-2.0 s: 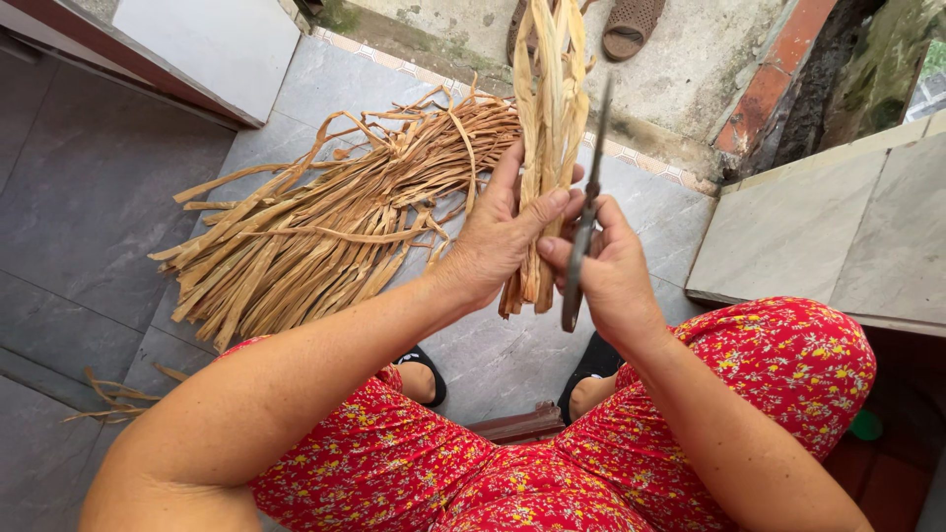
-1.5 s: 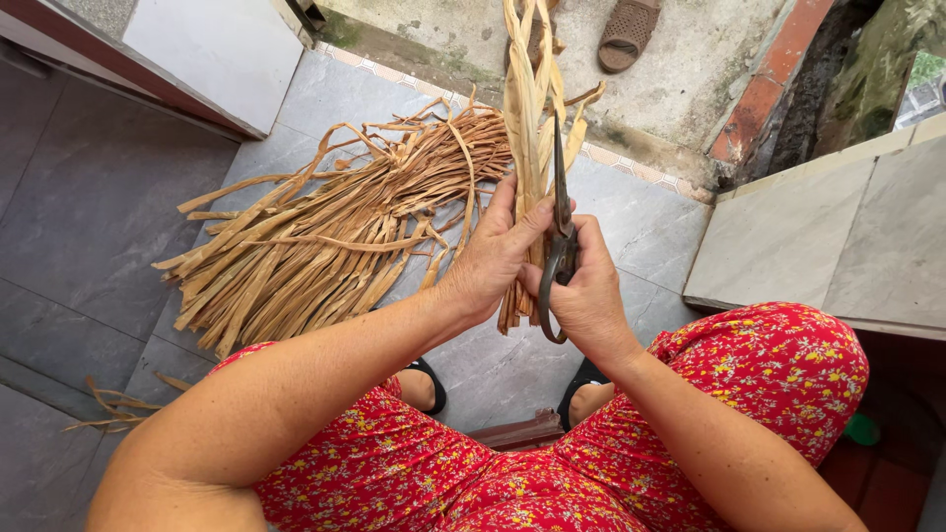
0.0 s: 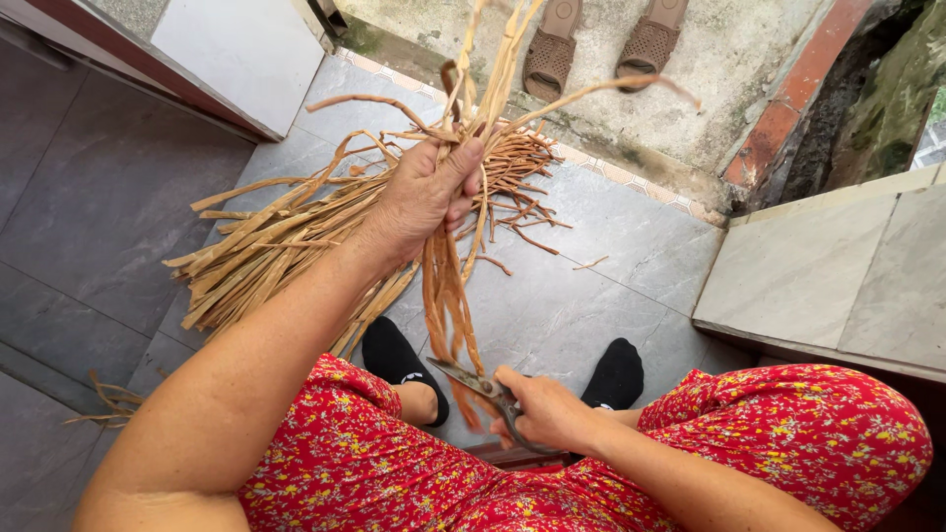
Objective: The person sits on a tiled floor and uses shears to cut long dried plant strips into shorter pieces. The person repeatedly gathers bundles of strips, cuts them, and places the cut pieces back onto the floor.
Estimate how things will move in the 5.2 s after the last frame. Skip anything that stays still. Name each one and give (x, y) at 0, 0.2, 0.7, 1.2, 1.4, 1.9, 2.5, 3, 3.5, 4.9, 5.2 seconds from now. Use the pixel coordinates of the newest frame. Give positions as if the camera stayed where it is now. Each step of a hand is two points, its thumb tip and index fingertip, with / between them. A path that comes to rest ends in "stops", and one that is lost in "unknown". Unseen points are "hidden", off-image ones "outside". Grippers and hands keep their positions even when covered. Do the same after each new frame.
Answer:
dark metal shears: (497, 399) (527, 341) (575, 294) (567, 329) (593, 313) (601, 296) (592, 288) (616, 297) (603, 288) (575, 292) (582, 289)
bundle of dried plant strips: (455, 185) (444, 172) (507, 238) (472, 243) (439, 237) (437, 268) (438, 304) (393, 258) (386, 268) (397, 318) (379, 296)
left hand: (475, 145)/(475, 174) (469, 154)/(467, 176) (518, 254)/(520, 240) (485, 266)/(498, 240) (450, 252)/(465, 232) (444, 288)/(460, 273) (436, 325)/(459, 308) (383, 276)/(406, 251) (360, 286)/(387, 272) (376, 332)/(411, 330) (361, 306)/(401, 305)
right hand: (498, 418)/(500, 395) (516, 366)/(521, 329) (546, 328)/(576, 265) (540, 357)/(558, 307) (551, 347)/(577, 290) (564, 332)/(575, 292) (572, 321)/(565, 288) (586, 322)/(582, 288) (583, 308)/(571, 272) (560, 311)/(542, 293) (574, 304)/(553, 291)

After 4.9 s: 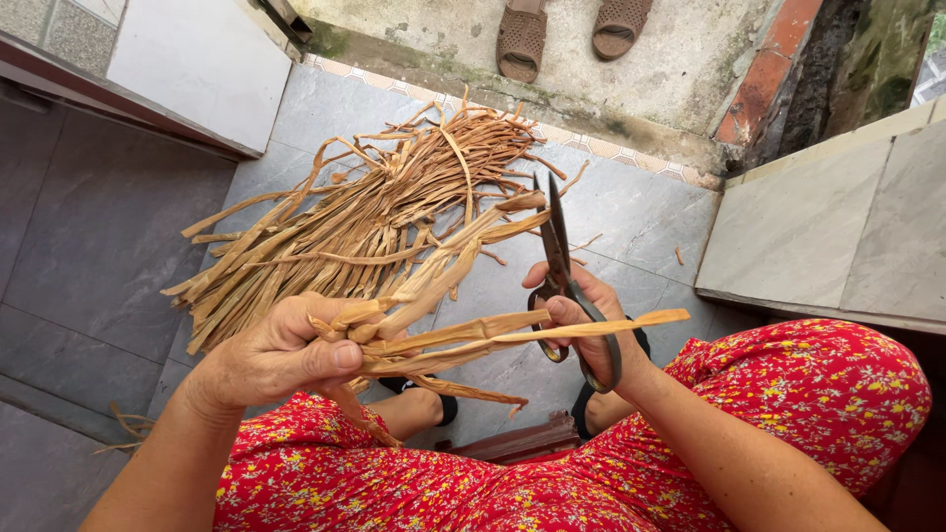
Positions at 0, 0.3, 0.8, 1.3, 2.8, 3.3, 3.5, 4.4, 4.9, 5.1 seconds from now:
dark metal shears: (562, 281) (569, 277) (557, 313) (549, 299) (765, 181) (696, 173) (576, 199) (583, 198) (585, 210) (582, 209)
bundle of dried plant strips: (377, 332) (358, 311) (252, 220) (297, 238) (651, 222) outside outside (196, 472) (90, 486) (90, 486)
left hand: (355, 350)/(395, 341) (337, 326)/(382, 317) (218, 209)/(270, 192) (256, 240)/(316, 224) (565, 325)/(571, 257) (184, 235)/(177, 222) (61, 370)/(55, 368) (310, 439)/(270, 469) (277, 292)/(258, 277) (298, 270)/(289, 251)
right hand: (548, 304)/(530, 285) (562, 294)/(541, 281) (548, 334)/(527, 311) (547, 310)/(522, 300) (720, 147)/(725, 125) (656, 167)/(668, 145) (564, 242)/(567, 194) (558, 230)/(569, 200) (561, 243)/(568, 205) (560, 245)/(568, 205)

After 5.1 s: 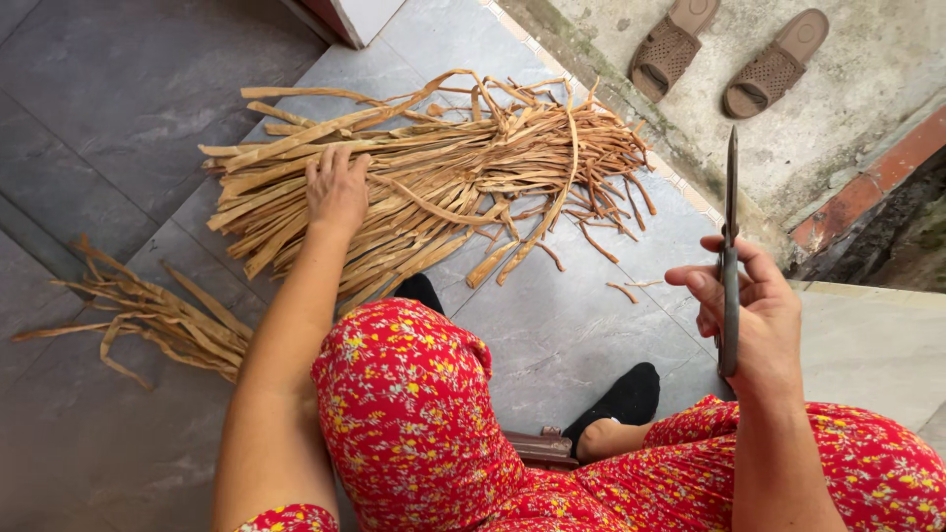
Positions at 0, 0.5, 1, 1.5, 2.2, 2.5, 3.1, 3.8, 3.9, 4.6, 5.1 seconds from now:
bundle of dried plant strips: hidden hidden hidden (329, 175) (373, 154) (360, 152) (356, 166) (382, 148) (381, 139) (364, 102) (260, 14)
left hand: (362, 182)/(363, 159) (282, 164)/(277, 164) (332, 224)/(305, 189) (318, 199)/(313, 162) (353, 172)/(352, 138) (316, 171)/(312, 142) (327, 192)/(321, 158) (369, 181)/(361, 169) (373, 171)/(367, 157) (358, 161)/(360, 142) (280, 126)/(290, 128)

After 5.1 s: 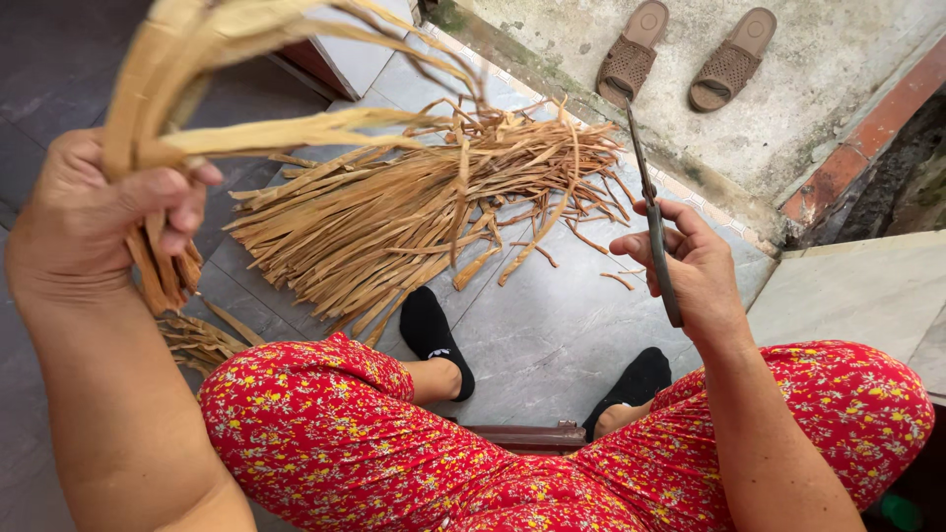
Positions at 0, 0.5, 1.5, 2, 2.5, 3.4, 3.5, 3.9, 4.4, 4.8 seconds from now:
dark metal shears: (653, 214) (645, 214) (602, 255) (599, 243) (493, 374) (547, 369) (563, 364) (587, 294) (567, 279) (541, 310)
bundle of dried plant strips: (163, 81) (79, 200) (511, 140) (558, 135) (455, 142) (438, 188) (449, 200) (552, 183) (564, 164) (535, 180)
left hand: (195, 164)/(210, 165) outside/(50, 89) (532, 110)/(537, 78) (592, 152)/(594, 121) (476, 47)/(489, 40) (402, 22)/(437, 42) (391, 23)/(434, 45) (509, 102)/(528, 145) (589, 116)/(586, 131) (573, 110)/(565, 109)
right hand: (630, 240)/(638, 205) (624, 239)/(631, 207) (551, 283)/(579, 261) (541, 265)/(570, 251) (500, 392)/(503, 374) (520, 397)/(528, 373) (530, 397)/(542, 369) (543, 310)/(560, 299) (528, 284)/(542, 277) (501, 323)/(518, 305)

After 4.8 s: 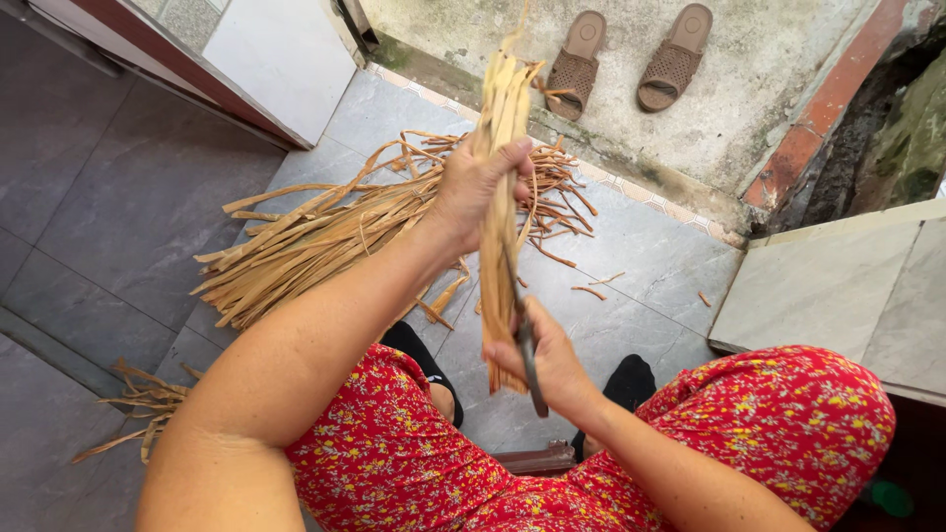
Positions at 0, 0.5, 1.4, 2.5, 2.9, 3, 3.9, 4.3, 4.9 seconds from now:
dark metal shears: (523, 328) (494, 404) (608, 281) (584, 292) (580, 293) (580, 298) (586, 295) (585, 305) (611, 286)
bundle of dried plant strips: (500, 207) (438, 203) (495, 214) (504, 245) (506, 259) (508, 259) (480, 278) (468, 268) (459, 275)
left hand: (524, 140)/(518, 139) (446, 106)/(481, 119) (501, 235)/(509, 263) (489, 254)/(500, 290) (487, 259)/(498, 295) (484, 260)/(495, 290) (463, 287)/(459, 290) (445, 272)/(443, 290) (437, 279)/(411, 301)
right hand: (486, 346)/(501, 326) (488, 422)/(501, 404) (571, 307)/(597, 262) (556, 320)/(578, 282) (553, 323)/(578, 284) (551, 326)/(574, 284) (555, 327)/(573, 288) (552, 329)/(569, 302) (579, 302)/(591, 273)

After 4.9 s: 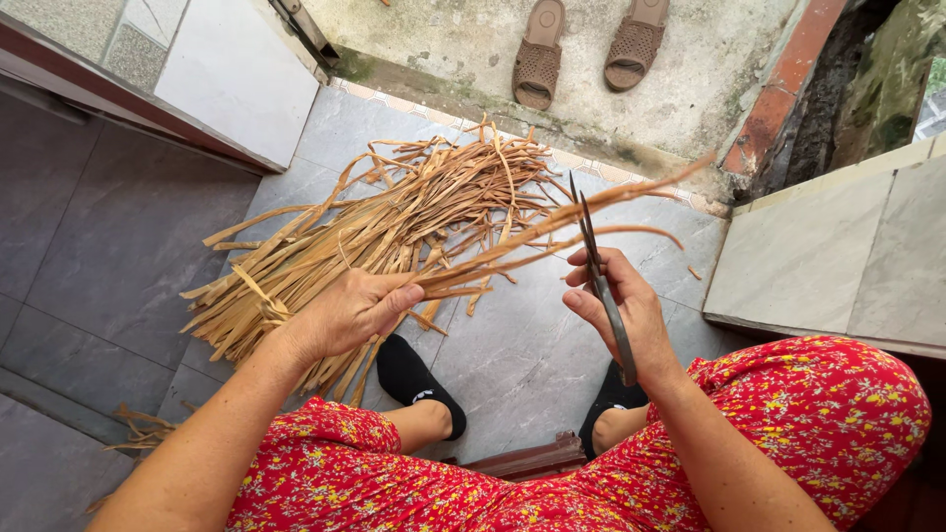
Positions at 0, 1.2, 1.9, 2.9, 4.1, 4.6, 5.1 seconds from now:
dark metal shears: (599, 275) (584, 280) (583, 277) (563, 291) (563, 287) (610, 265) (710, 243)
bundle of dried plant strips: (440, 281) (414, 279) (414, 275) (409, 271) (426, 200) (608, 203) (610, 224)
left hand: (417, 289)/(396, 312) (394, 284)/(391, 308) (385, 279)/(413, 302) (392, 287)/(409, 296) (449, 217)/(470, 252) (601, 265)/(595, 174) (468, 278)/(471, 250)
right hand: (567, 295)/(577, 262) (567, 302)/(564, 289) (564, 287)/(559, 273) (531, 318)/(550, 287) (518, 332)/(538, 277) (555, 279)/(582, 242) (685, 200)/(679, 191)

